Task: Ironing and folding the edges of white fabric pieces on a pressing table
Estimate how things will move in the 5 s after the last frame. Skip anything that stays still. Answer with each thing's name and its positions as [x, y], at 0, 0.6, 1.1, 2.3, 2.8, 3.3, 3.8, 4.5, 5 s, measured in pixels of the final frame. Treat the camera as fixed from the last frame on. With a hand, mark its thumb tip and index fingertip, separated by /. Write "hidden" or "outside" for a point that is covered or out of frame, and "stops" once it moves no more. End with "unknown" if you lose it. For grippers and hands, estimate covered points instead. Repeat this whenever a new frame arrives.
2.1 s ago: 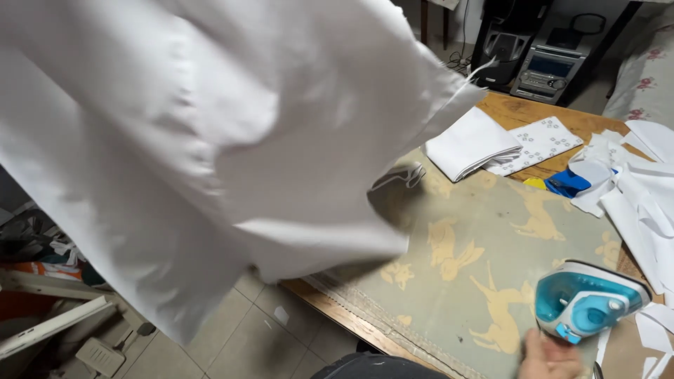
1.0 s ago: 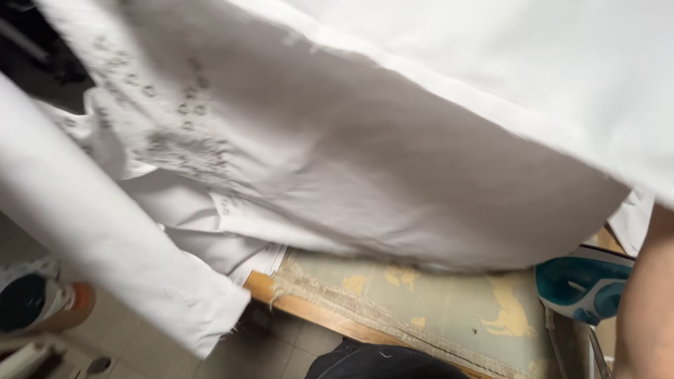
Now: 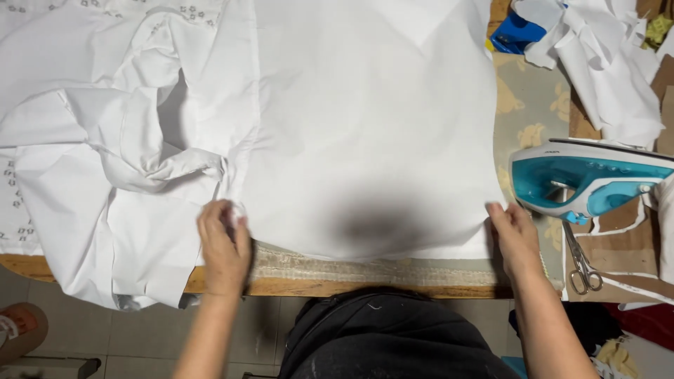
white garment: [295, 137] [303, 141] [310, 128] [309, 149] [313, 132] [313, 135] [325, 120] [350, 137] [334, 140]
teal and white steam iron: [590, 181] [590, 181] [590, 181] [590, 181] [590, 181] [590, 181] [590, 181] [610, 167] [584, 274]
left hand: [236, 216]/[221, 201] [299, 254]/[296, 250] [336, 227]/[347, 224] [324, 251]/[314, 244] [328, 259]/[334, 241] [261, 244]/[257, 236] [365, 247]/[373, 233] [488, 259]/[486, 238] [463, 223]/[460, 217]
right hand: [490, 204]/[500, 203] [492, 253]/[491, 249] [525, 235]/[523, 233] [491, 255]/[495, 251] [502, 249]/[495, 233] [514, 235]/[512, 243] [500, 217]/[514, 232] [555, 203]/[568, 194] [533, 291]/[563, 286]

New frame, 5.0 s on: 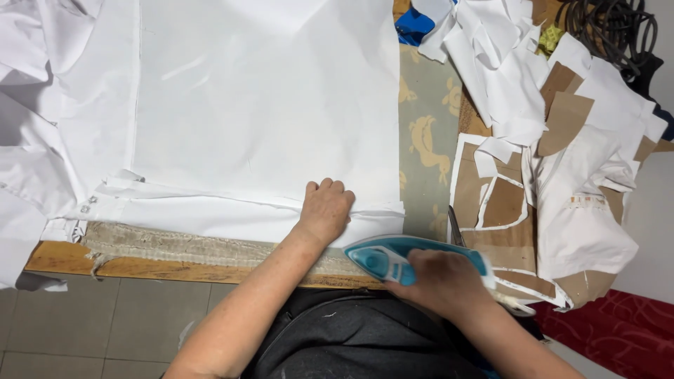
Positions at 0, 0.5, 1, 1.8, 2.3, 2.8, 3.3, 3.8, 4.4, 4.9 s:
white garment: [205, 116] [203, 111] [196, 114] [173, 126] [174, 122] [162, 101] [157, 91] [153, 92] [143, 91] [153, 102]
teal and white steam iron: [416, 263] [394, 254] [404, 227] [331, 210] [265, 209] [189, 201] [145, 202] [84, 199] [30, 196] [230, 220]
left hand: [346, 214]/[345, 208] [349, 216]/[361, 200] [333, 203]/[343, 201] [245, 197]/[240, 194] [209, 193]/[208, 193] [119, 198]/[134, 169] [123, 182]/[116, 179] [114, 171]/[105, 161] [104, 204]/[101, 190] [93, 209]/[122, 184]
right hand: [383, 283]/[418, 279] [367, 276]/[397, 259] [383, 244]/[408, 231] [323, 232]/[348, 215] [261, 225]/[295, 213] [199, 218]/[236, 206] [166, 226]/[214, 204] [126, 210]/[181, 199] [77, 190]/[137, 178] [280, 220]/[316, 217]

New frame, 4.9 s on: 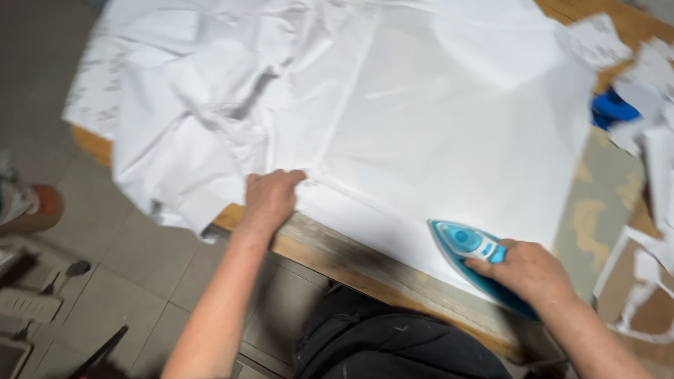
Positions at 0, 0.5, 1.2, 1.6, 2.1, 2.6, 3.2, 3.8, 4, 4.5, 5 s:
white garment: [363, 116] [377, 129] [395, 134] [390, 130] [452, 112] [383, 146] [383, 138] [387, 140] [396, 141] [394, 141] [395, 135]
teal and white steam iron: [479, 261] [602, 238] outside stops
left hand: [285, 191]/[308, 176] [367, 222]/[369, 216] [405, 227]/[407, 217] [327, 192]/[329, 189] [301, 121]/[303, 103] [310, 219]/[316, 218] [433, 245]/[423, 240] [477, 269]/[488, 261] [484, 276]/[495, 259] [483, 274]/[493, 258] [477, 273]/[495, 259]
right hand: [463, 260]/[489, 267] [574, 214]/[605, 233] [635, 248]/[650, 247] [514, 285]/[523, 272] outside/[654, 240] [530, 282]/[520, 274] [528, 275]/[533, 276] [525, 273]/[537, 271] [528, 275]/[531, 274] [527, 299]/[527, 308] [587, 344]/[570, 334]

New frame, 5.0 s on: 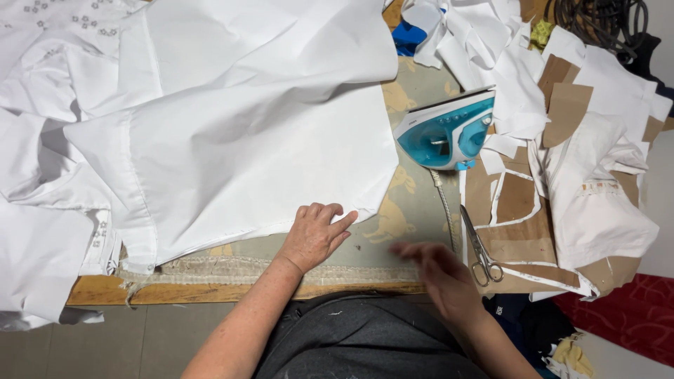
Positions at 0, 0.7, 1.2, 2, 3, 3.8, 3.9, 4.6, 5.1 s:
white garment: [200, 142] [205, 149] [203, 149] [198, 154] [198, 156] [188, 160] [186, 163] [186, 165] [178, 173]
teal and white steam iron: [448, 132] [448, 132] [448, 132] [448, 132] [448, 132] [448, 132] [448, 132] [431, 245] [386, 239]
left hand: [347, 233]/[354, 214] [352, 232]/[357, 213] [357, 221]/[354, 210] [355, 223]/[370, 219] [363, 222]/[365, 219] [364, 230]/[378, 224] [363, 230]/[379, 224] [354, 222]/[364, 207] [286, 237]/[274, 227]
right hand: [423, 257]/[411, 254] [468, 327]/[470, 327] [390, 217]/[399, 198] [394, 209]/[409, 211] [395, 214]/[405, 211] [414, 216]/[427, 208] [438, 194]/[468, 175] [427, 248]/[449, 236] [390, 249]/[412, 231]

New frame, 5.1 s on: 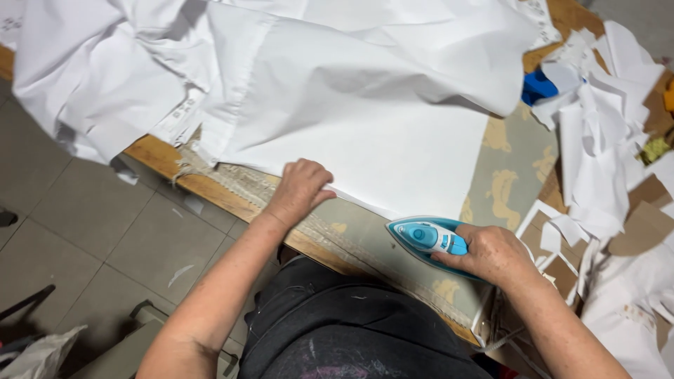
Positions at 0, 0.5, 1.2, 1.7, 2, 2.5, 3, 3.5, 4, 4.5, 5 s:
white garment: [284, 89] [278, 78] [290, 74] [294, 70] [295, 65] [292, 64] [290, 66] [283, 64] [278, 56] [266, 53] [266, 52]
teal and white steam iron: [442, 245] [401, 226] [354, 205] [331, 195] [314, 187] [298, 171] [310, 179] [288, 169] [276, 163] [245, 151] [251, 153]
left hand: [338, 198]/[333, 183] [307, 181]/[295, 176] [302, 182]/[287, 174] [246, 161]/[235, 156] [238, 151]/[227, 147] [238, 150]/[227, 148] [245, 156]/[230, 153] [234, 156]/[224, 148] [223, 142]/[216, 146] [196, 127]/[202, 137] [211, 136]/[210, 136]
right hand: [434, 258]/[461, 254] [390, 237]/[417, 232] [341, 213]/[371, 210] [318, 202]/[347, 197] [302, 194]/[332, 188] [285, 180]/[316, 176] [299, 187]/[327, 178] [271, 178]/[302, 165] [260, 173]/[292, 161] [227, 157]/[265, 147] [231, 157]/[267, 154]

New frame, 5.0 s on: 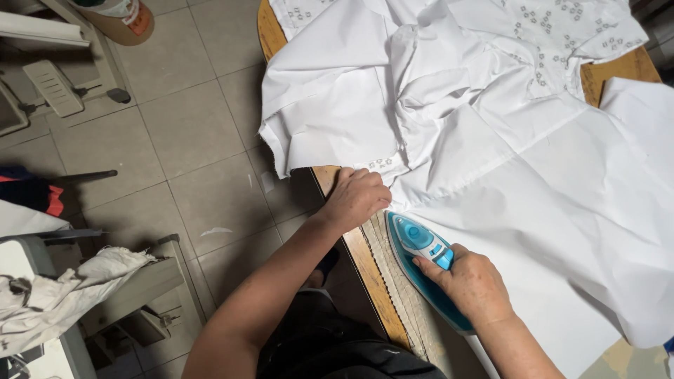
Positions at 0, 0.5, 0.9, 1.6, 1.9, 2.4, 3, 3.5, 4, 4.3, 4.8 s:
white garment: [495, 184] [492, 178] [484, 181] [489, 222] [506, 232] [505, 228] [493, 216] [487, 215] [484, 217] [491, 221] [498, 230]
teal and white steam iron: [429, 260] [420, 245] [486, 349] outside outside outside outside stops
left hand: [387, 206]/[387, 205] [373, 190]/[385, 174] [382, 209]/[390, 211] [435, 304]/[439, 304] [463, 332]/[464, 333] [462, 332]/[465, 328] [456, 340]/[457, 329] [477, 348]/[468, 338] outside/[504, 375] outside outside
right hand: [417, 260]/[445, 274] [409, 244]/[437, 250] [478, 348]/[498, 359] outside outside outside outside outside outside outside outside

